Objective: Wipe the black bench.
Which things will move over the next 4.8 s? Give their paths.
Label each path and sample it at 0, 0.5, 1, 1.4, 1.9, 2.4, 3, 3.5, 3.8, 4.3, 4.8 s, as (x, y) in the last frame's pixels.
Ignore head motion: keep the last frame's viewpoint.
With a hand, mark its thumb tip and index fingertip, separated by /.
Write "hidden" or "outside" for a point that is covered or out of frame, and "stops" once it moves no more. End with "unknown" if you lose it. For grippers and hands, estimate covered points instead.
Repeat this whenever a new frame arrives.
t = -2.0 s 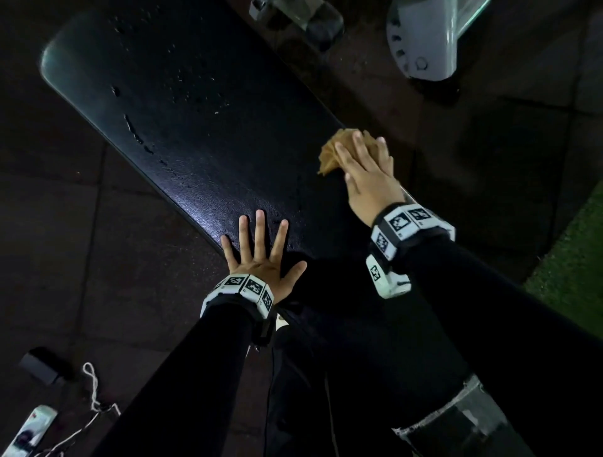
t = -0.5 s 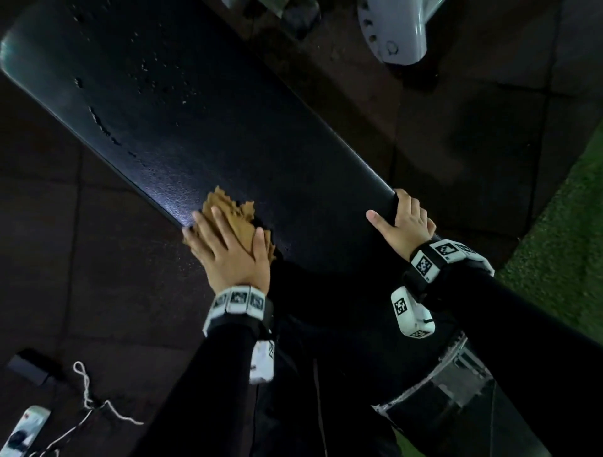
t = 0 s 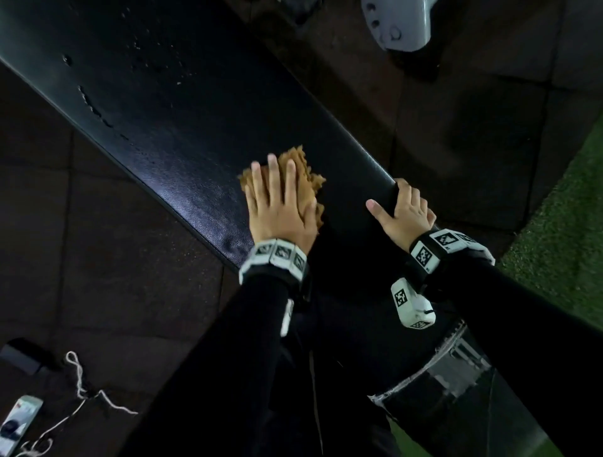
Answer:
tan cleaning cloth: (285, 184) (233, 232) (236, 250) (159, 180) (194, 217) (98, 107) (176, 169) (144, 96) (188, 163) (156, 105) (183, 110)
left hand: (312, 200)/(285, 163) (258, 236)/(214, 228) (251, 243)/(206, 251) (167, 170)/(128, 187) (203, 207)/(162, 218) (122, 104)/(66, 90) (197, 174)/(160, 154) (177, 90)/(135, 75) (212, 168)/(174, 149) (191, 97)/(144, 81) (120, 65)/(92, 36)
right hand: (367, 200)/(396, 180) (368, 200)/(396, 180) (355, 183)/(376, 145) (301, 149)/(334, 115) (299, 150)/(334, 117) (299, 149)/(333, 118) (300, 149)/(334, 119) (300, 150)/(332, 118) (299, 149)/(335, 119) (300, 151)/(333, 118) (299, 149)/(330, 112)

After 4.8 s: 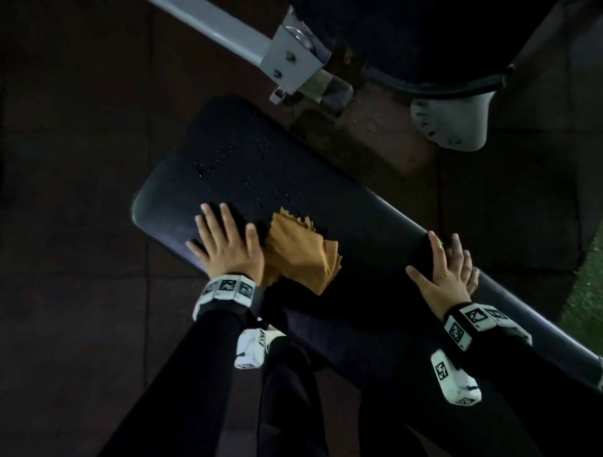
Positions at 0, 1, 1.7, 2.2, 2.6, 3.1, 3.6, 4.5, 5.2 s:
tan cleaning cloth: (301, 251) (335, 199) (316, 185) (302, 196) (374, 194) (324, 160) (302, 144) (267, 137) (264, 144)
left hand: (249, 225)/(221, 204) (218, 205)/(196, 175) (219, 205)/(197, 175) (220, 206)/(196, 176) (214, 208)/(188, 174) (187, 194)/(151, 171) stops
right hand: (406, 269)/(428, 232) (333, 208)/(329, 179) (315, 192)/(311, 165) (292, 209)/(289, 181) (372, 195)/(381, 185) (320, 156)/(333, 143) (302, 151)/(309, 127) (270, 145)/(260, 117) (267, 152)/(253, 123)

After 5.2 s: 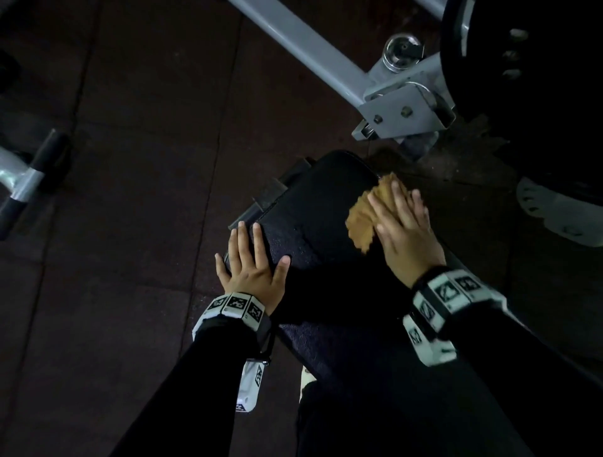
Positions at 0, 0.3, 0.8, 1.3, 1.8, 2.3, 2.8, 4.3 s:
tan cleaning cloth: (375, 212) (341, 186) (345, 261) (327, 223) (294, 289) (271, 232) (311, 263) (304, 345)
left hand: (285, 255)/(252, 222) (285, 254)/(252, 222) (290, 251)/(254, 224) (368, 247)/(347, 206) (339, 299)/(307, 271) (307, 241)/(285, 213) (350, 279)/(333, 249) (322, 342)/(271, 340)
right hand: (381, 225)/(372, 192) (344, 204)/(332, 174) (410, 253)/(437, 222) stops

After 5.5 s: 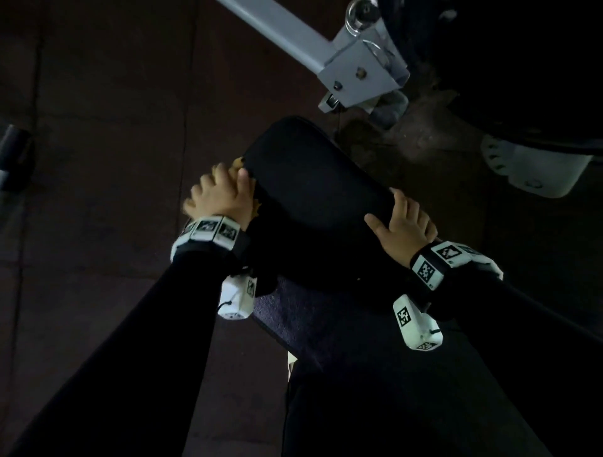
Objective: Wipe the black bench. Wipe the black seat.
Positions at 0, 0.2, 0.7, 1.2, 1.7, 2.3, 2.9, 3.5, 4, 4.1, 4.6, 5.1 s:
tan cleaning cloth: (234, 184) (261, 156) (264, 153) (301, 135) (339, 158) (392, 215) (420, 239) (453, 272) (557, 356) outside hidden hidden
left hand: (240, 169)/(219, 166) (277, 144)/(254, 129) (271, 142)/(248, 131) (351, 156)/(343, 145) (369, 171)/(344, 136) (386, 222)/(386, 187) (338, 235)/(338, 200) (343, 238)/(338, 200) (417, 288)/(409, 250) (443, 311)/(439, 273) outside unknown
right hand: (366, 213)/(393, 186) (366, 213)/(393, 187) (365, 213)/(393, 187) (364, 213)/(391, 188) (424, 247)/(437, 228) (439, 231)/(440, 217) (417, 240)/(421, 212) (453, 267)/(451, 241) (549, 330)/(538, 320) (584, 360)/outside unknown

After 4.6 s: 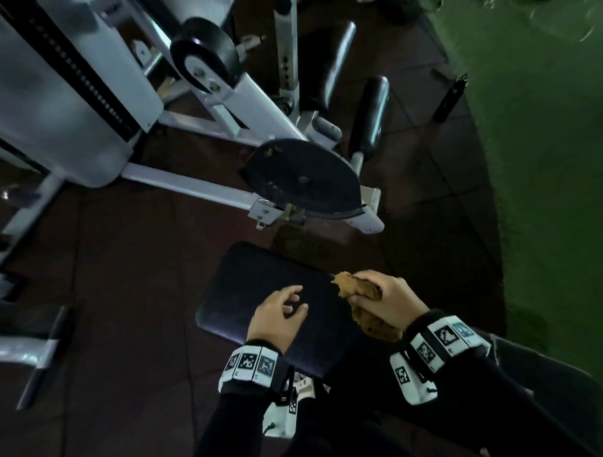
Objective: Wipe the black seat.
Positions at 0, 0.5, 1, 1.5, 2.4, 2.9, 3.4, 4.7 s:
tan cleaning cloth: (365, 302) (361, 317) (314, 325) (139, 367) outside outside outside (151, 18)
left hand: (306, 306)/(303, 287) (309, 319)/(306, 295) (261, 347)/(250, 322) (87, 411)/(74, 390) outside outside outside (139, 13)/(150, 8)
right hand: (352, 300)/(349, 281) (345, 320)/(339, 292) (293, 328)/(272, 304) (117, 375)/(100, 367) outside outside outside (145, 20)/(153, 8)

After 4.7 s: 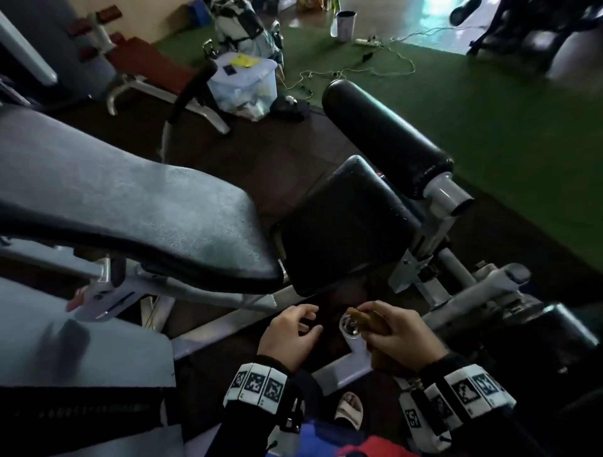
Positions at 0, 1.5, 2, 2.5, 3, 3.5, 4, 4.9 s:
tan cleaning cloth: (374, 330) (354, 245) (364, 246) (344, 233) (362, 238) (354, 256) (345, 233) (347, 206)
left hand: (322, 326)/(320, 308) (329, 241)/(330, 237) (326, 256)/(322, 236) (327, 259)/(321, 235) (327, 259)/(318, 235) (327, 261)/(319, 236) (326, 261)/(318, 236) (310, 242)/(296, 227)
right hand: (364, 336)/(355, 313) (349, 249)/(351, 235) (359, 261)/(360, 243) (336, 246)/(335, 232) (360, 246)/(359, 231) (352, 269)/(348, 253) (335, 244)/(335, 233) (337, 210)/(341, 200)

